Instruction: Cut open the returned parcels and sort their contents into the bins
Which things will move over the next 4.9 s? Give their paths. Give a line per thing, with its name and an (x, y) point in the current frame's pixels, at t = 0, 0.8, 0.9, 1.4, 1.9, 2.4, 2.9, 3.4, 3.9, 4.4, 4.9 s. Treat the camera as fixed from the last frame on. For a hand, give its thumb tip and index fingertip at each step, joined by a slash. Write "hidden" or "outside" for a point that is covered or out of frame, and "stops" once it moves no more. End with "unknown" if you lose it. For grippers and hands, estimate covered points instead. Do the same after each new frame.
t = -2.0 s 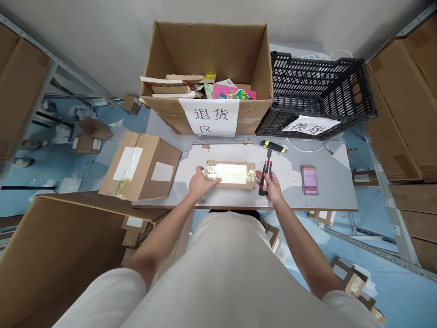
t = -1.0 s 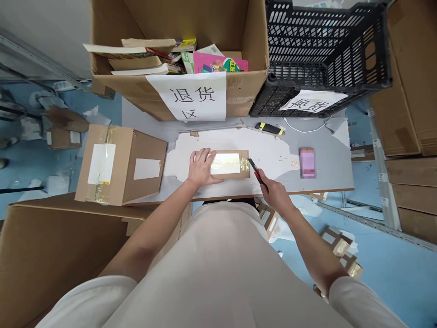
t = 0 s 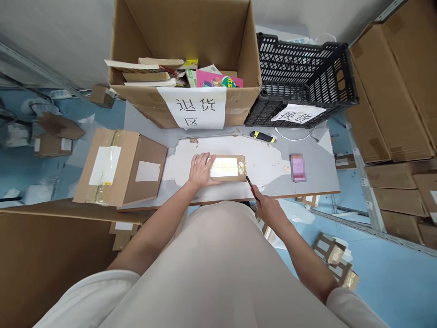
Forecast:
red and black utility knife: (253, 190) (252, 171) (253, 167) (254, 178) (252, 160) (233, 173) (217, 170) (258, 171) (270, 179) (265, 175) (262, 181)
left hand: (220, 181)/(215, 156) (203, 179)/(200, 172) (202, 175)/(201, 171) (210, 189)/(202, 176) (203, 175)/(201, 177) (215, 183)/(221, 177) (215, 182)/(221, 177) (217, 183)/(222, 178) (225, 183)/(222, 165) (225, 181)/(220, 154) (225, 180)/(220, 154)
right hand: (259, 201)/(254, 186) (246, 176)/(247, 171) (247, 174)/(249, 169) (247, 184)/(251, 177) (248, 167)/(252, 167) (236, 174)/(233, 168) (227, 171)/(225, 170) (266, 173)/(261, 172) (270, 178)/(273, 167) (262, 175)/(260, 165) (259, 181)/(257, 170)

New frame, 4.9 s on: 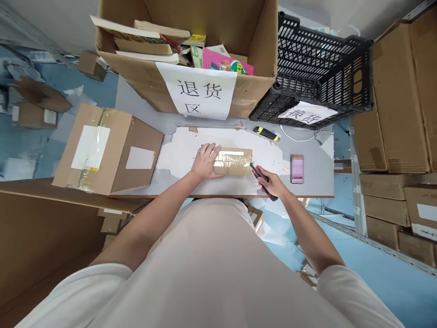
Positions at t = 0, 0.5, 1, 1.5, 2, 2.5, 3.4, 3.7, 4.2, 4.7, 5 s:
small cardboard parcel: (229, 161) (227, 150) (225, 159) (224, 160) (224, 160) (223, 158) (224, 159) (224, 158) (221, 160) (221, 159) (221, 152)
red and black utility knife: (262, 180) (270, 189) (244, 166) (244, 190) (256, 162) (256, 174) (270, 193) (262, 172) hidden hidden hidden
left hand: (224, 175)/(221, 147) (227, 170)/(212, 143) (213, 177)/(211, 164) (219, 143)/(216, 133) (214, 167)/(212, 147) (222, 175)/(217, 145) (223, 173)/(216, 145) (222, 171)/(217, 149) (219, 181)/(218, 164) stops
right hand: (259, 181)/(258, 168) (265, 186)/(267, 176) (239, 168)/(243, 163) (244, 186)/(243, 183) (251, 165)/(252, 161) (253, 171)/(256, 160) (265, 190)/(266, 177) (262, 182)/(265, 170) (249, 165)/(253, 150) (233, 149)/(230, 144) (238, 133)/(237, 124)

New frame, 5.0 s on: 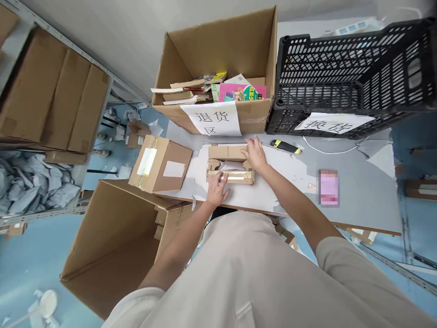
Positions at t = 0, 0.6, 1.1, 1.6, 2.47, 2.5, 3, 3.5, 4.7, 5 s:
small cardboard parcel: (230, 165) (227, 171) (227, 170) (228, 177) (236, 179) (236, 180) (236, 181) (232, 175) (216, 163) (199, 163)
small pink book: hidden hidden hidden hidden hidden hidden hidden hidden (229, 156) (217, 165)
white foam wrapping sleeve: (231, 166) (231, 166) (231, 166) (231, 166) (231, 166) (231, 166) (231, 166) (229, 173) (225, 159) (213, 171)
left hand: (229, 190)/(228, 174) (212, 180)/(212, 160) (220, 177)/(221, 176) (218, 187)/(216, 166) (223, 192)/(227, 163) (224, 191)/(227, 162) (217, 188)/(221, 159) (216, 186)/(218, 161) (219, 178)/(219, 160) (211, 187)/(217, 174)
right hand: (244, 148)/(244, 140) (243, 190)/(238, 185) (240, 179)/(241, 176) (248, 189)/(249, 182) (262, 192)/(264, 189) (264, 192)/(265, 188) (260, 184)/(257, 184) (241, 178)/(238, 168) (239, 158)/(243, 141) (220, 175)/(234, 154)

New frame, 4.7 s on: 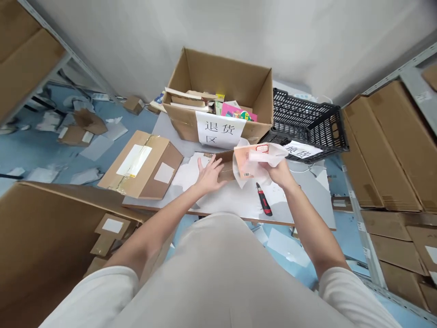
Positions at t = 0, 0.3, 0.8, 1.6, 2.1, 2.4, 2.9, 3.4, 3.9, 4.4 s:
small pink book: (248, 161) (242, 165) (224, 183) (230, 179) (220, 185) (227, 175) (230, 185) (237, 199) (229, 178) (233, 183)
white foam wrapping sleeve: (257, 160) (256, 169) (216, 186) (184, 177) stops
left hand: (226, 182)/(226, 166) (241, 184)/(237, 175) (212, 195)/(205, 198) (219, 220)/(219, 183) (197, 192)/(206, 183) (208, 191)/(210, 175) (211, 202)/(215, 195) (211, 202)/(222, 199) (202, 190)/(207, 186) (207, 189)/(213, 188)
right hand: (259, 163)/(260, 151) (251, 173)/(255, 159) (226, 191)/(226, 184) (226, 197)/(230, 183) (232, 174)/(233, 164) (218, 197)/(225, 183) (236, 180)/(237, 176) (237, 181)/(234, 169) (240, 173)/(243, 170) (247, 178)/(243, 169)

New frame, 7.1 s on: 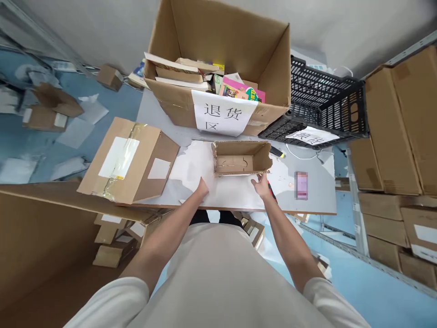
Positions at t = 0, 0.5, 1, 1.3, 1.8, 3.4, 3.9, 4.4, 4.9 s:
small cardboard parcel: (242, 159) (258, 183) (357, 272) (357, 310) (317, 315) hidden hidden hidden hidden
large cardboard parcel: (128, 161) (128, 161) (128, 161) (128, 161) hidden (132, 164) (169, 170) (234, 180) (230, 179)
white foam wrapping sleeve: hidden hidden (322, 225) (352, 268) (320, 279) hidden hidden hidden hidden
right hand: (249, 180)/(250, 170) (266, 219)/(272, 211) (337, 322)/outside outside outside (161, 146)/(166, 132) (202, 167)/(205, 160) (258, 205)/(263, 199) (249, 201)/(249, 192)

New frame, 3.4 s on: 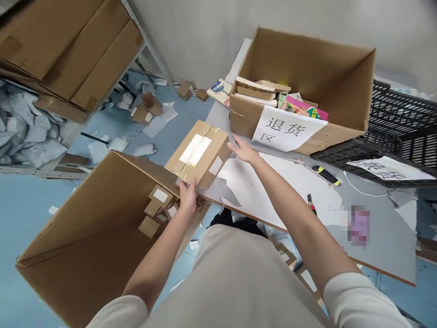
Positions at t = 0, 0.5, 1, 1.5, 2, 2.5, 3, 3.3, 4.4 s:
large cardboard parcel: (199, 157) (226, 168) (282, 194) (274, 192) (278, 188) (274, 189) (283, 193) (282, 186) (279, 190)
left hand: (194, 178)/(185, 173) (205, 184)/(202, 175) (258, 196)/(255, 183) (256, 200)/(251, 193) (256, 189)/(252, 188) (245, 204)/(243, 192) (254, 185)/(250, 186) (256, 175)/(250, 181) (251, 189)/(248, 186)
right hand: (227, 147)/(230, 137) (258, 172)/(261, 167) (305, 228)/(311, 223) (291, 221)/(291, 212) (310, 210)/(304, 218) (291, 222)/(294, 208) (315, 208)/(312, 219) (314, 197)/(307, 206) (310, 210)/(305, 212)

